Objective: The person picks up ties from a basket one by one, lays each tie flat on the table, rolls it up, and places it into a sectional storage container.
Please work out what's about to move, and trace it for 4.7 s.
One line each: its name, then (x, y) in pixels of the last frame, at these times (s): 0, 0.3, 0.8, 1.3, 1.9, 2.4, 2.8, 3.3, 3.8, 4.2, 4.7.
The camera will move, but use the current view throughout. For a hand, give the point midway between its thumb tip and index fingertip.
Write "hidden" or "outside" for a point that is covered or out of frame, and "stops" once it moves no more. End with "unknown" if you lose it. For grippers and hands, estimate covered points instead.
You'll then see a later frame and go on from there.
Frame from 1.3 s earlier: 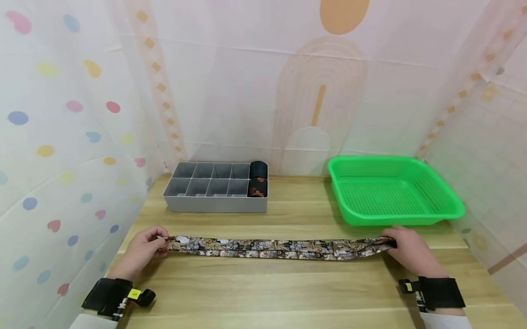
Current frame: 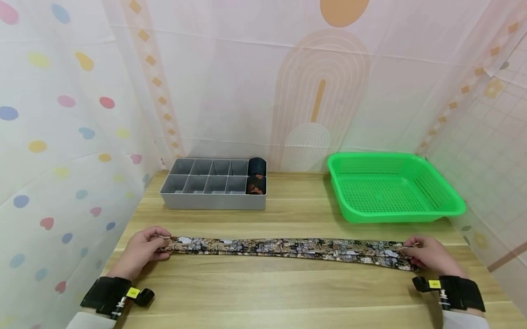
cat-patterned necktie: (288, 248) (289, 249) (304, 248) (312, 247) (309, 249) (313, 248) (320, 248) (323, 248) stops
left hand: (160, 237) (165, 239) (177, 241) (174, 241) (174, 242) (179, 235) (191, 247) (201, 250) stops
right hand: (389, 246) (393, 246) (397, 232) (220, 245) (203, 247) (204, 246) (205, 243) (215, 240) (218, 243) stops

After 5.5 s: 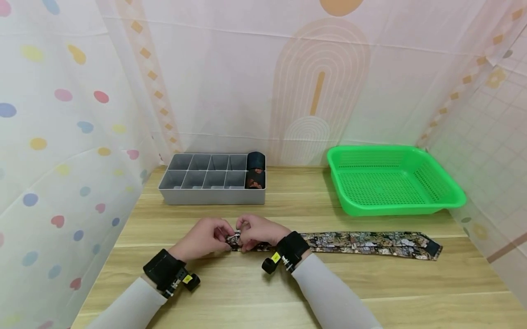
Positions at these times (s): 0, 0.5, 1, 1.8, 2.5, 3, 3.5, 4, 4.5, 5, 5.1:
left hand: (220, 241) (222, 243) (219, 242) (233, 236) (241, 238) (238, 244) (235, 244) (241, 240) (241, 243) stops
right hand: (227, 234) (234, 239) (234, 239) (242, 234) (245, 239) (247, 238) (244, 238) (249, 239) stops

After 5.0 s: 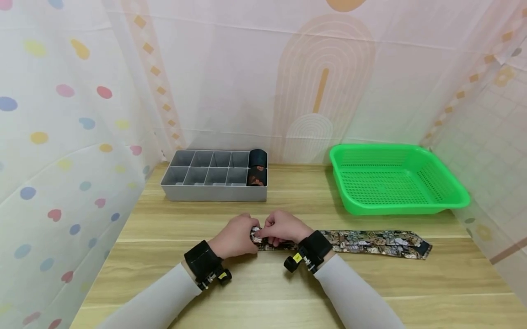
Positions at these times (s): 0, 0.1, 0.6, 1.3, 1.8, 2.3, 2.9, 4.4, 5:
left hand: (245, 242) (246, 242) (252, 240) (254, 240) (252, 242) (257, 240) (253, 240) (252, 240) (253, 235)
right hand: (251, 235) (253, 235) (261, 236) (260, 235) (263, 239) (268, 242) (262, 236) (257, 234) (262, 237)

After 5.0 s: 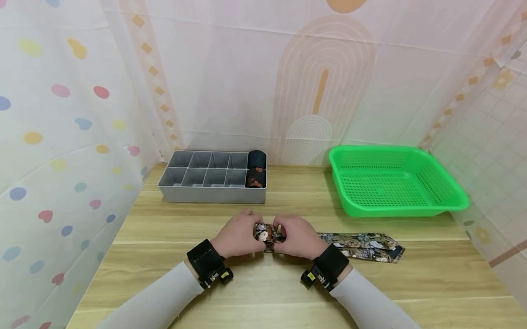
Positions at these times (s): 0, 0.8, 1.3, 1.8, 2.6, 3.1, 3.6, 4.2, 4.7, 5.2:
cat-patterned necktie: (341, 243) (340, 243) (341, 242) (337, 241) (269, 236) stops

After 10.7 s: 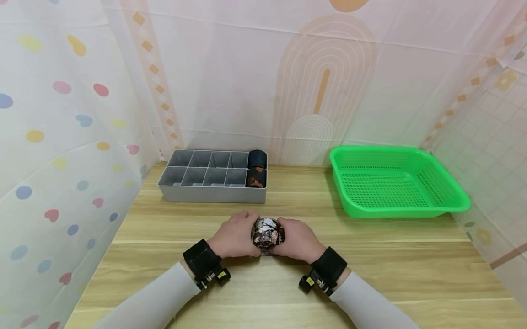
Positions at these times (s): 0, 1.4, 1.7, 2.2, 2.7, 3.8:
left hand: (250, 237) (253, 233) (255, 236) (250, 238) (250, 236) (256, 219)

